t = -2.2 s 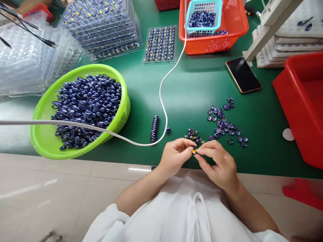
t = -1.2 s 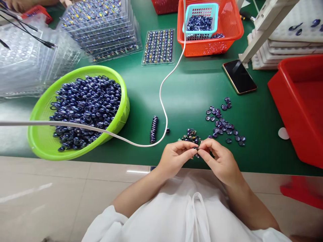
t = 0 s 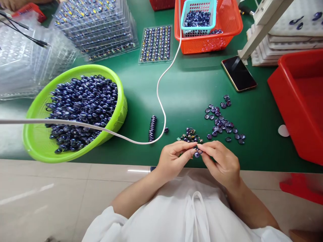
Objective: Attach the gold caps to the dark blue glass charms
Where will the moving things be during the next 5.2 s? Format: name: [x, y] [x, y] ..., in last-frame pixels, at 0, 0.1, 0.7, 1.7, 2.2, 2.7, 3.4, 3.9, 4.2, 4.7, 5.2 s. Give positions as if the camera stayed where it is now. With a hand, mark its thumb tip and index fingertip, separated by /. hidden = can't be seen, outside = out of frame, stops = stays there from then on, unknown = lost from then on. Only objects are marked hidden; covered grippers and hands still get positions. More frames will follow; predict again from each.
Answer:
dark blue charm with ring: [197, 151] [196, 151] [197, 152] [196, 152] [198, 151] [193, 143] [190, 142] [194, 146] [198, 147] [197, 151] [196, 150]
dark blue round cap: hidden hidden hidden hidden hidden [218, 142] [198, 142] [196, 142] [198, 143] hidden hidden
left hand: [196, 151]/[199, 145] [195, 152]/[199, 145] [193, 153]/[201, 147] [194, 151]/[198, 149] [195, 149]/[197, 146] [195, 142]/[194, 139] [192, 141]/[191, 138] [195, 145]/[194, 140] [194, 147]/[198, 142] [194, 150]/[200, 147] [191, 148]/[197, 146]
right hand: [203, 152]/[196, 147] [203, 152]/[196, 147] [203, 151]/[196, 148] [199, 150]/[197, 150] [218, 146]/[214, 144] [219, 145]/[217, 142] [202, 146]/[200, 144] [199, 147]/[198, 145] [200, 145]/[198, 143] [197, 148]/[196, 143] [196, 147]/[193, 142]

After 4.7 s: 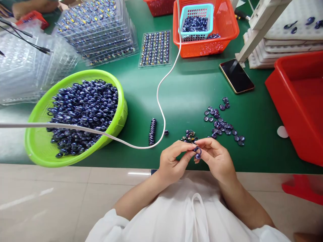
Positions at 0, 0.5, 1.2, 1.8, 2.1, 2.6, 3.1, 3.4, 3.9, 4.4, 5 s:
dark blue charm with ring: [197, 154] [196, 152] [197, 155] [199, 158] [198, 159] [193, 157] [179, 162] [178, 162] [180, 159] [182, 156] [187, 164]
small dark blue cap: hidden hidden hidden hidden hidden hidden hidden [197, 140] [198, 143] [198, 146] [189, 161]
left hand: [194, 153]/[199, 149] [191, 151]/[197, 148] [197, 151]/[196, 150] [206, 168]/[206, 149] [205, 166]/[207, 155] [195, 167]/[193, 149] [176, 163]/[177, 162] [174, 162]/[176, 162] [177, 159]/[178, 162] [178, 158]/[178, 158] [186, 162]/[185, 161]
right hand: [197, 150]/[196, 145] [196, 149]/[193, 144] [200, 153]/[200, 146] [201, 161]/[196, 158] [200, 164]/[195, 161] [194, 161]/[189, 152] [200, 147]/[195, 138] [199, 143]/[197, 140] [202, 146]/[199, 144] [202, 149]/[198, 146] [191, 165]/[188, 160]

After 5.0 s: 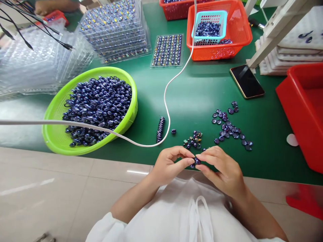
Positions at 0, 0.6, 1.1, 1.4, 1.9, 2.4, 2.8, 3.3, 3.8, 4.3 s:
dark blue charm with ring: [195, 163] [198, 160] [199, 156] [201, 158] [201, 159] [201, 159] [188, 150] [168, 144] [82, 119] hidden
dark blue charm with gold insert: hidden hidden hidden hidden hidden hidden [207, 150] [199, 152] [199, 150] [210, 150]
small dark blue cap: [197, 161] [200, 157] [200, 153] hidden hidden hidden hidden hidden hidden hidden
left hand: [194, 161]/[193, 160] [197, 157]/[195, 157] [197, 157]/[197, 155] [196, 161]/[200, 161] [196, 160]/[201, 162] [197, 160]/[202, 159] [183, 150]/[187, 148] [165, 143]/[168, 141] [82, 126]/[76, 116] [173, 148]/[175, 139]
right hand: [198, 165]/[197, 159] [199, 159]/[197, 154] [201, 157]/[197, 148] [202, 163]/[199, 152] [202, 163]/[199, 153] [201, 164]/[199, 155] [220, 150]/[216, 144] [204, 156]/[201, 152] [205, 156]/[201, 152] [211, 154]/[211, 151]

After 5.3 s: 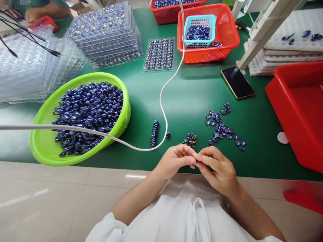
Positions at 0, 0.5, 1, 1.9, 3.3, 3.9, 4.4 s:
dark blue charm with gold insert: [200, 157] [198, 159] [198, 159] [198, 160] [194, 154] stops
left hand: [197, 160]/[194, 157] [197, 158]/[194, 156] [174, 145]/[175, 138] [187, 156]/[180, 155] [194, 157]/[198, 151] [196, 159]/[199, 151] [193, 152]/[192, 149]
right hand: [200, 163]/[194, 157] [199, 164]/[198, 157] [203, 161]/[200, 161] [202, 160]/[201, 162] [199, 155]/[200, 157] [196, 152]/[200, 156] [202, 158]/[200, 153]

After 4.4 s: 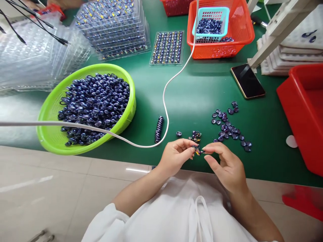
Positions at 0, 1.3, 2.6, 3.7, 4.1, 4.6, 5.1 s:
dark blue charm with gold insert: [198, 151] [200, 157] [201, 157] [202, 157] [202, 159] [203, 159] [208, 157]
left hand: [199, 149]/[197, 147] [202, 154]/[202, 152] [203, 156]/[202, 150] [199, 156]/[203, 151] [201, 158]/[204, 155] [199, 158]/[205, 156] [206, 155]/[207, 152]
right hand: [207, 157]/[205, 152] [207, 154]/[202, 153] [207, 158]/[203, 154] [205, 156]/[204, 154] [205, 156]/[202, 156] [205, 156]/[202, 156] [232, 140]/[228, 135]

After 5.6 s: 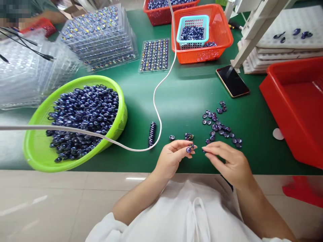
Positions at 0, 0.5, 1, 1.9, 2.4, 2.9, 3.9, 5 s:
dark blue charm with gold insert: [190, 149] [193, 152] [198, 155] [195, 160] [195, 154] [197, 163] [196, 159] [183, 159]
dark blue round cap: [204, 151] [196, 150] [197, 151] hidden hidden hidden hidden hidden
left hand: [193, 149]/[192, 144] [194, 151]/[193, 146] [192, 156]/[199, 150] [191, 158]/[197, 156] [198, 160]/[198, 151] [196, 160]/[194, 160] [201, 165]/[202, 153] [180, 160]/[181, 162]
right hand: [210, 153]/[203, 150] [198, 155]/[198, 152] [198, 154]/[198, 151] [194, 157]/[192, 152] [200, 154]/[196, 151] [198, 163]/[193, 156] [199, 162]/[193, 159] [201, 157]/[195, 149]

